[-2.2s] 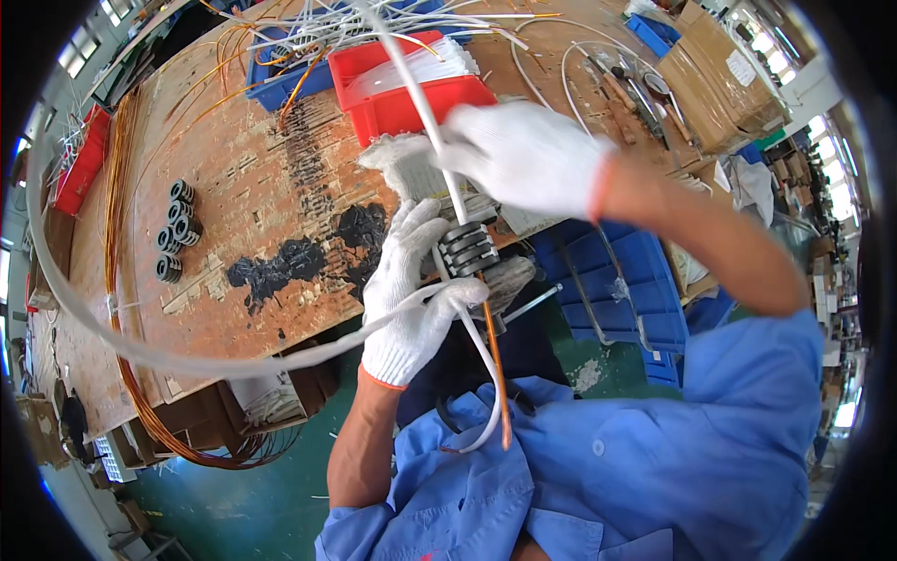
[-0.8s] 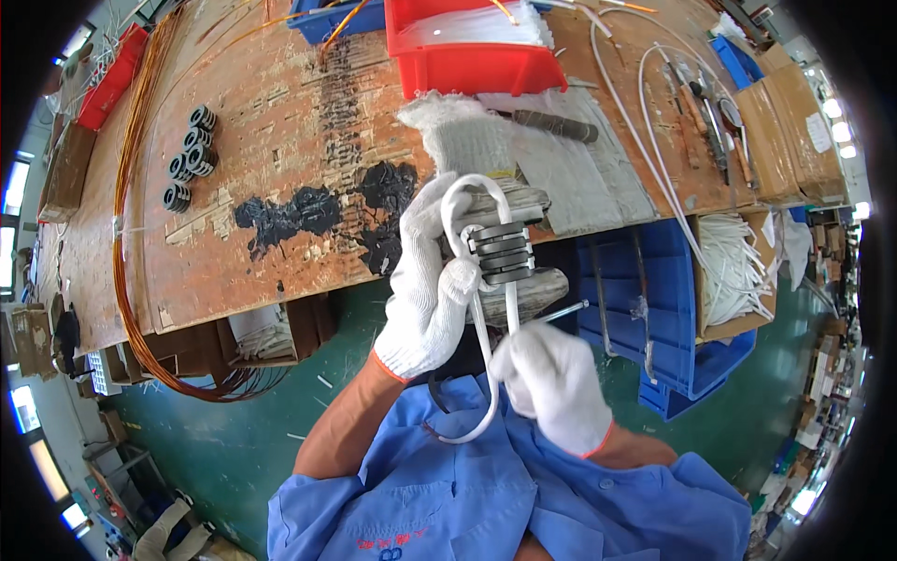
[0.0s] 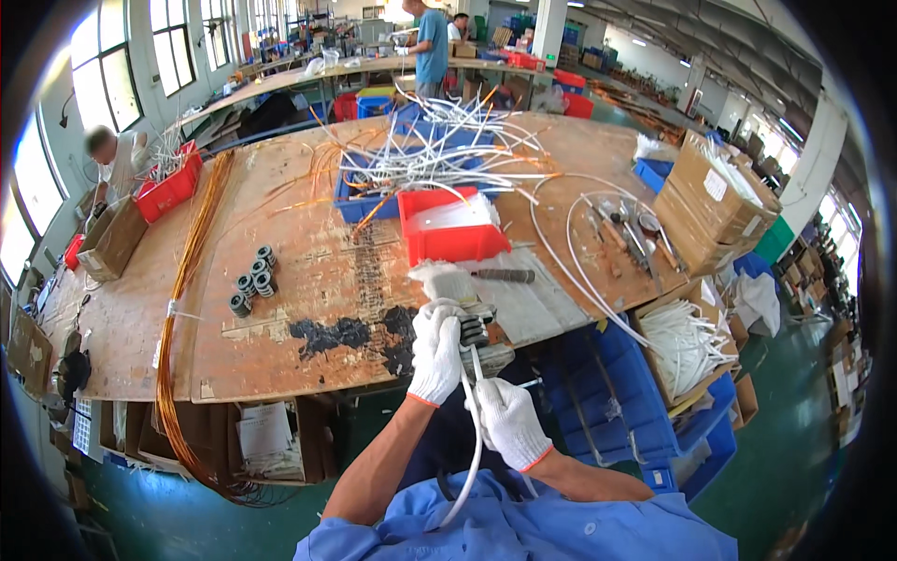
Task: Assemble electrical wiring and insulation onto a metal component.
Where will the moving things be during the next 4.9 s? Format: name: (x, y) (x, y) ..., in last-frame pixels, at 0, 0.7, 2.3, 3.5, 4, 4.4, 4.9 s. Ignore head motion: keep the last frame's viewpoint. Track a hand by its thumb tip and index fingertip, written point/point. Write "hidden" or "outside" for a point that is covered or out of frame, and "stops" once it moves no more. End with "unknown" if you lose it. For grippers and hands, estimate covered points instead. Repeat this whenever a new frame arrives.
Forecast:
white-sleeved copper wire: (475, 358) (479, 369) (459, 337) (479, 358) (490, 352) stops
left hand: (452, 326)/(463, 320) (486, 360)/(462, 308) (488, 352)/(465, 313) (461, 327)/(458, 310) (476, 354)/(478, 311) (485, 362)/(462, 298) (502, 365)/(445, 278)
right hand: (482, 386)/(473, 407) (582, 513)/(582, 509) (490, 347)/(497, 363) (491, 388)/(484, 410) (642, 391)/(642, 384) unknown

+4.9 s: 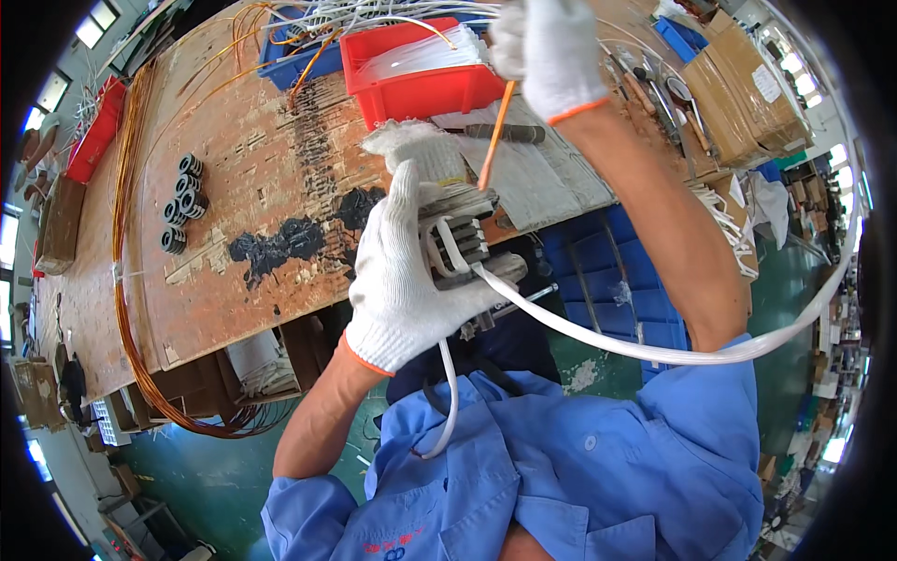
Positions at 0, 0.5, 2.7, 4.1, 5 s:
white-sleeved copper wire: (488, 278) (503, 264) (483, 269) (486, 260) (495, 296)
left hand: (507, 284)/(409, 159) (497, 267)/(407, 131) (479, 279)/(449, 188) (573, 18)/(529, 5) (495, 267)/(461, 200)
right hand: outside (394, 181)/(400, 192) unknown

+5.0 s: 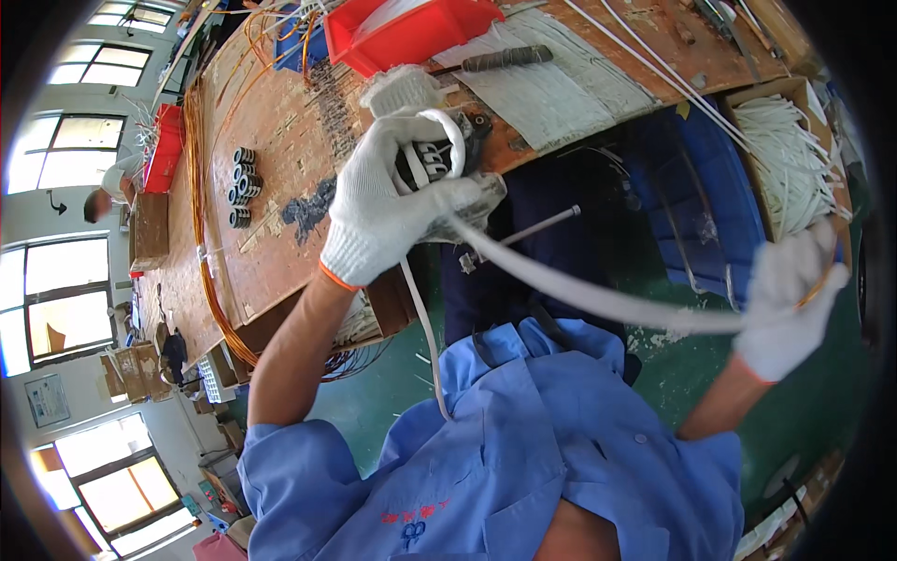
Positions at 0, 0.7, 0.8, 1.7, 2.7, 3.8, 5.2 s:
white-sleeved copper wire: (455, 220) (445, 195) (446, 189) (470, 202) hidden (443, 136) (449, 145)
metal vise handle: (527, 233) (527, 233) (527, 233) (527, 233) (519, 242) (514, 258) (464, 269)
left hand: (471, 190)/(429, 129) (442, 208)/(429, 135) (445, 221)/(434, 131) (464, 218)/(439, 177) unknown
right hand: (820, 285)/(794, 241) (693, 236)/(666, 331) (744, 171)/(719, 267) (649, 124)/(591, 131) (519, 230)/(533, 231) (515, 276)/(511, 255) (456, 295)/(445, 271)

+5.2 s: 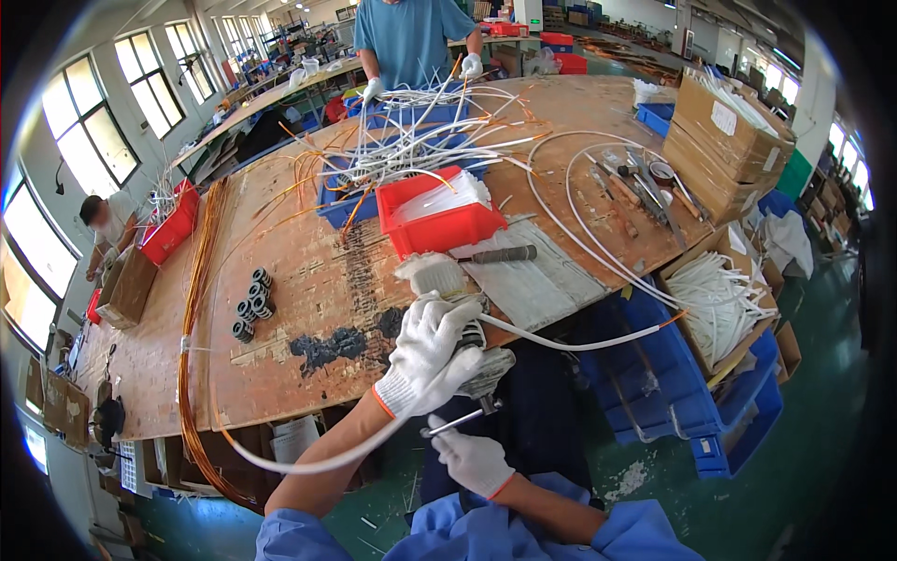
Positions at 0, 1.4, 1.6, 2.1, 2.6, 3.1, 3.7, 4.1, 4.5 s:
white-sleeved copper wire: (481, 317) (483, 316) (464, 316) (447, 336) (455, 343) (440, 368) (441, 364) (445, 354) (453, 357)
metal vise handle: (457, 421) hidden hidden hidden hidden hidden hidden (506, 396) (506, 396)
left hand: (478, 351)/(477, 303) (462, 345)/(476, 306) (449, 340)/(462, 305) (350, 353)/(421, 363) (284, 379)/(375, 332) (509, 451)/(504, 457) (495, 474)/(482, 482) (291, 325)/(329, 375) (244, 287)/(301, 238)
right hand: (443, 444)/(435, 424) (534, 374)/(533, 366) (596, 280)/(561, 280) (565, 211)/(556, 250) (524, 254)/(513, 276) (525, 347)/(506, 317) (548, 231)/(537, 211) (406, 202)/(415, 206) (406, 224)/(408, 232)

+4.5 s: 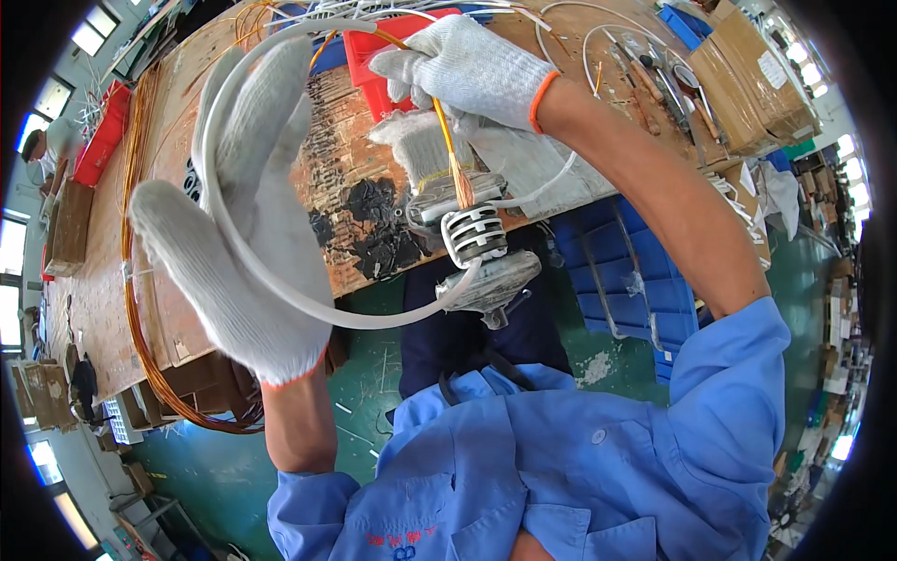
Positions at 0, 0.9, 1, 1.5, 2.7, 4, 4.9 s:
white-sleeved copper wire: (471, 272) (462, 275) (460, 275) (448, 274) (489, 269) (515, 286) (620, 369)
left hand: (135, 229)/(228, 108) (164, 111)/(294, 7) (173, 101)/outside (332, 107)/(450, 101) (449, 215)/(452, 205) (100, 229)/(125, 250) (466, 257)/(435, 161)
right hand: (396, 72)/(396, 84) (426, 182)/(430, 199) (437, 183)/(441, 192) (497, 300)/(489, 280) (430, 498)/(446, 479) (554, 442)/(536, 451) (637, 492)/(607, 456)

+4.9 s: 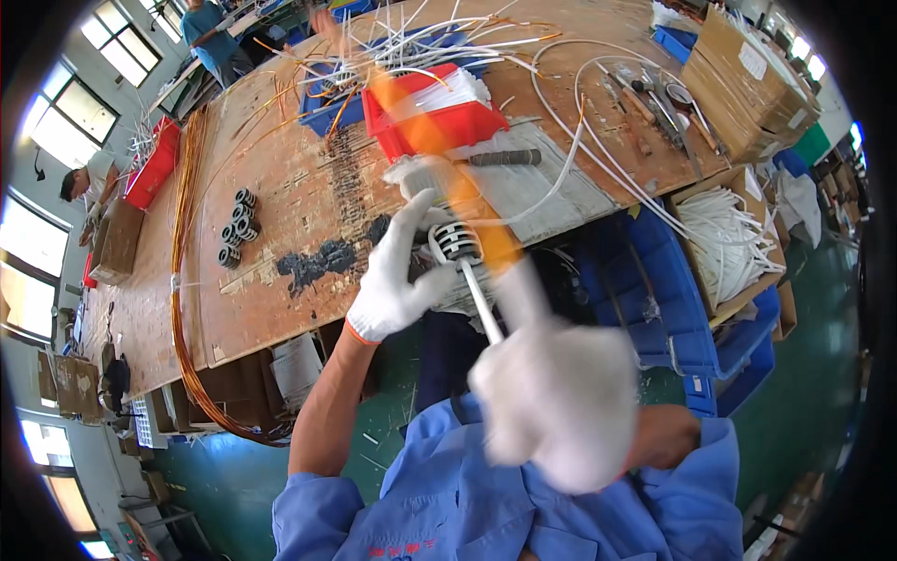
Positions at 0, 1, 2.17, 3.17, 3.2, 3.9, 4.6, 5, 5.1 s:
white-sleeved copper wire: (468, 272) (470, 264) (539, 312) (447, 245) (448, 240) (460, 256) (439, 266) (443, 258) (472, 259)
left hand: (455, 270)/(425, 192) (460, 273)/(446, 220) (527, 310)/(542, 243) (474, 303)/(457, 373) (463, 295)/(449, 369) (391, 246)/(419, 298) (350, 134)/(431, 128) (404, 191)/(419, 192) (452, 256)/(417, 199)
right hand: (503, 383)/(494, 366) (574, 47)/(570, 22) (570, 74)/(561, 23) (513, 76)/(525, 46) (509, 69)/(522, 33) (400, 113)/(413, 123) (495, 218)/(486, 209) (516, 321)/(532, 337) (618, 333)/(611, 371)

